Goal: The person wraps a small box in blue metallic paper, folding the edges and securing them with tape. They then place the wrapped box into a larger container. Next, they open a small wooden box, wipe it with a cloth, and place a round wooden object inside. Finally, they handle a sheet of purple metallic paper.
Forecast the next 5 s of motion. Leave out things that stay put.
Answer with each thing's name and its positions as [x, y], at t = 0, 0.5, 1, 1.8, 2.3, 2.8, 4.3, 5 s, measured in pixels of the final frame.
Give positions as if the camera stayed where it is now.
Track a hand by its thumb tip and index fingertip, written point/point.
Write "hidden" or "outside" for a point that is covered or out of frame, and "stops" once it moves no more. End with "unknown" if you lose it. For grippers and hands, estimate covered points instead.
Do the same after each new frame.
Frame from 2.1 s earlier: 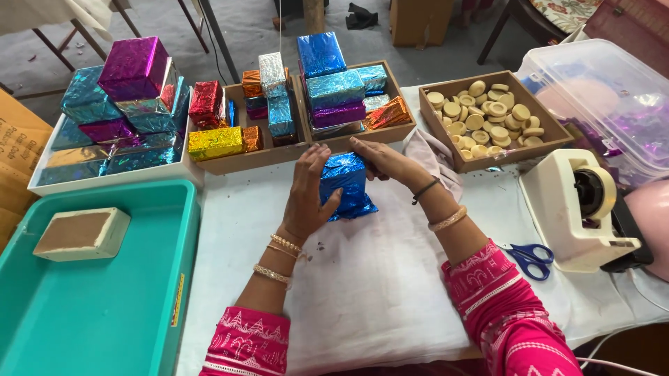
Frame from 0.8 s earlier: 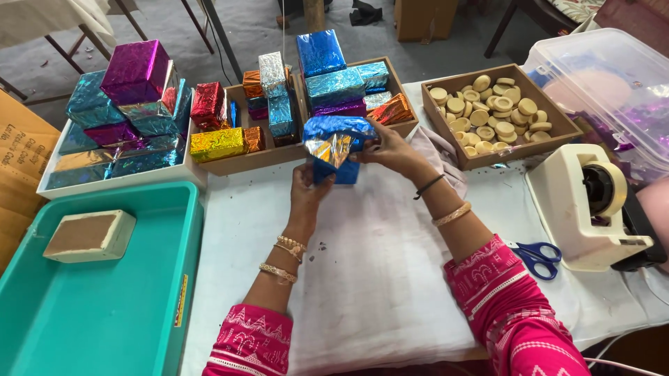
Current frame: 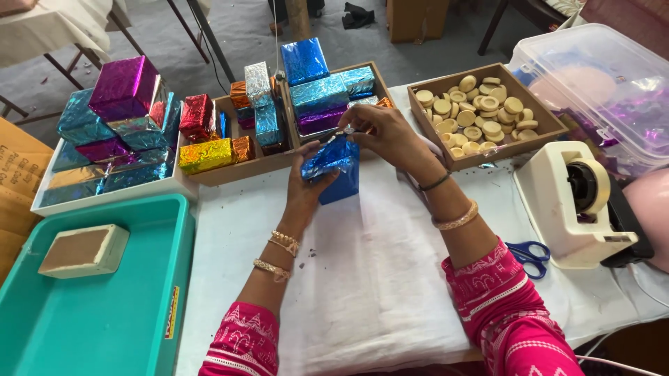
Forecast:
left hand: [340, 173]/[320, 143] [334, 153]/[319, 128] [340, 154]/[323, 127] [308, 133]/[300, 124] [309, 149]/[302, 131] [329, 155]/[308, 123] [339, 148]/[327, 123] [336, 137]/[327, 129]
right hand: [347, 138]/[343, 125] [341, 146]/[348, 113] [345, 121]/[352, 113] [332, 168]/[321, 158] [333, 167]/[321, 155] [330, 166]/[326, 151] [350, 143]/[347, 121] [343, 149]/[343, 125]

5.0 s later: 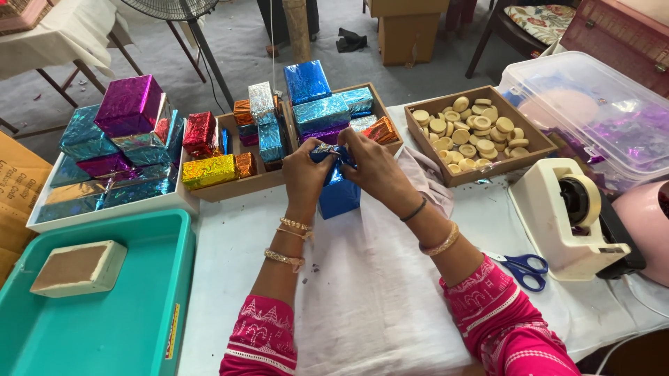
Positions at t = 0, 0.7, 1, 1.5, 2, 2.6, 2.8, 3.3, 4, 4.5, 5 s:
blue foil-wrapped box: [338, 186] [336, 187] [335, 184] [335, 184] [342, 186] [342, 181] [344, 179] [344, 180] [344, 176] [342, 172] [340, 179]
left hand: [335, 153]/[326, 145] [326, 149]/[328, 143] [321, 141]/[322, 133] [326, 177]/[306, 180] [326, 173]/[321, 167] [343, 185]/[336, 172] [342, 191]/[336, 173] [344, 193]/[340, 174] [349, 193]/[342, 172] [351, 192]/[344, 168] [322, 163]/[312, 147]
right hand: [343, 164]/[344, 141] [338, 165]/[340, 147] [339, 172]/[335, 153] [339, 170]/[331, 155] [341, 172]/[330, 152] [341, 169]/[332, 146] [346, 156]/[341, 138] [335, 157]/[325, 147] [332, 148]/[334, 141] [328, 154]/[331, 136] [335, 159]/[338, 143]

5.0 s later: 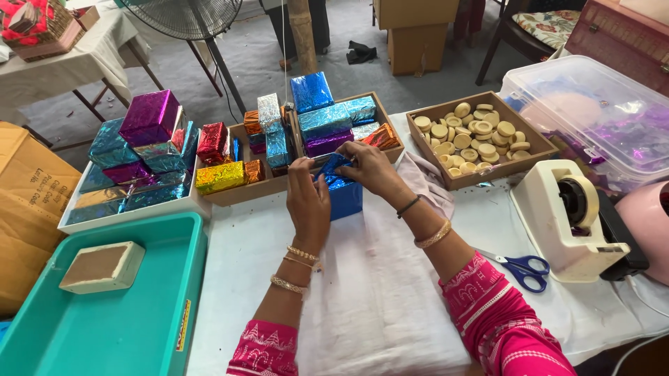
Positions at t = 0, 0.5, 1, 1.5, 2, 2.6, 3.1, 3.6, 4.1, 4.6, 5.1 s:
left hand: [324, 175]/[313, 160] [329, 174]/[328, 167] [328, 168]/[329, 164] [324, 171]/[329, 166] [335, 174]/[330, 166] [331, 185]/[332, 180] [331, 190]/[333, 172] [337, 193]/[339, 167] [339, 197]/[342, 170] [334, 197]/[336, 171] [334, 197]/[337, 171]
right hand: [336, 171]/[339, 155] [338, 173]/[343, 161] [339, 170]/[339, 157] [346, 166]/[344, 164] [343, 174]/[342, 165] [345, 184]/[343, 175] [350, 183]/[341, 173] [349, 180]/[335, 164] [368, 174]/[371, 158] [551, 217]/[563, 215] [589, 220]/[594, 227]

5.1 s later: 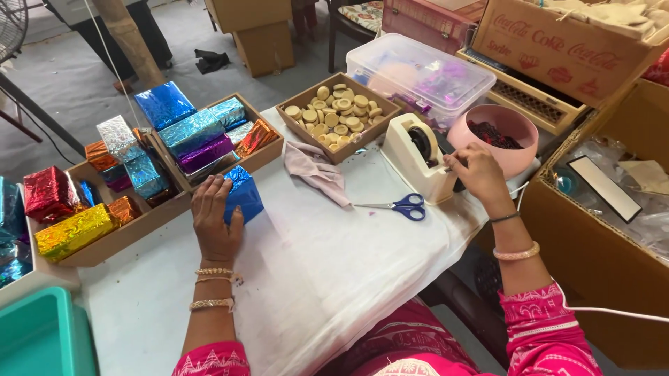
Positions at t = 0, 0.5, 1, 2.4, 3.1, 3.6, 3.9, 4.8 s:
piece of clear tape: hidden [452, 153] [456, 166] [244, 172] [230, 185] hidden hidden hidden
left hand: [235, 207]/[230, 180] [234, 207]/[229, 180] [233, 207]/[228, 180] [234, 209]/[228, 188] [237, 209]/[227, 195] [234, 208]/[223, 191] [233, 211]/[224, 185] [238, 205]/[212, 185]
right hand: [446, 158]/[450, 162] [453, 150]/[459, 155] [459, 165]/[467, 161] [245, 173]/[255, 172] [228, 181]/[237, 172] [234, 187]/[236, 167] [237, 192]/[229, 172] [260, 166]/[256, 184]

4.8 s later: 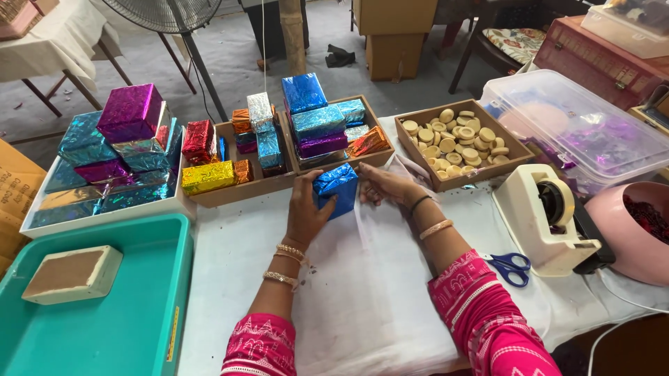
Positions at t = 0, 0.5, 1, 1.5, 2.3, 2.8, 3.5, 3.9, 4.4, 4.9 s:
blue foil-wrapped box: [337, 191] [350, 172] [343, 167] [317, 159] [67, 111] [74, 112] [87, 116] stops
small wooden box: [72, 275] [72, 275] [72, 275] [72, 275] [72, 275] [72, 275] [72, 275] [72, 275] [107, 267] [133, 274]
left hand: [335, 196]/[321, 171] [335, 198]/[338, 171] [333, 181]/[320, 161] [304, 173]/[295, 153] [45, 124]/[35, 114] [40, 110]/[44, 121] [9, 120]/[16, 137] [93, 240]/[65, 235] [117, 249]/[85, 239] [135, 265]/[105, 245]
right hand: [362, 166]/[352, 181] [364, 161]/[355, 145] [363, 161]/[360, 140] [339, 189]/[336, 195] [342, 198]/[342, 200] stops

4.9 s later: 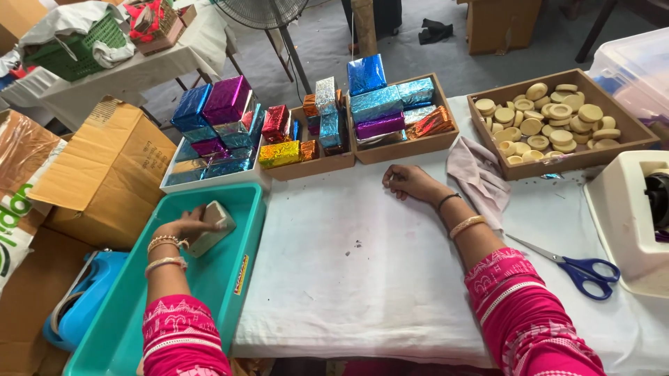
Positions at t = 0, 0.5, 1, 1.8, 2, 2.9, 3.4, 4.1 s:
small wooden box: [209, 229] [197, 201] [383, 178] [367, 181] [377, 184] [375, 168] [365, 165] [360, 173]
pale pink cloth: [478, 178] [478, 178] [462, 179] [412, 199] [420, 190] [415, 179] [410, 178] [442, 175]
left hand: [220, 225]/[203, 207] [201, 217]/[186, 189] [379, 207]/[379, 158] [393, 207]/[366, 148] [392, 211]/[377, 162] [404, 178]/[390, 150] [372, 172]/[365, 142] [369, 189]/[357, 162]
right hand: [387, 183]/[386, 186] [384, 183]/[384, 185] [445, 182]/[448, 153] [392, 170]/[394, 166] [409, 156]/[408, 157] [429, 132]/[411, 140] [406, 140]/[397, 145] [428, 139]/[445, 136]

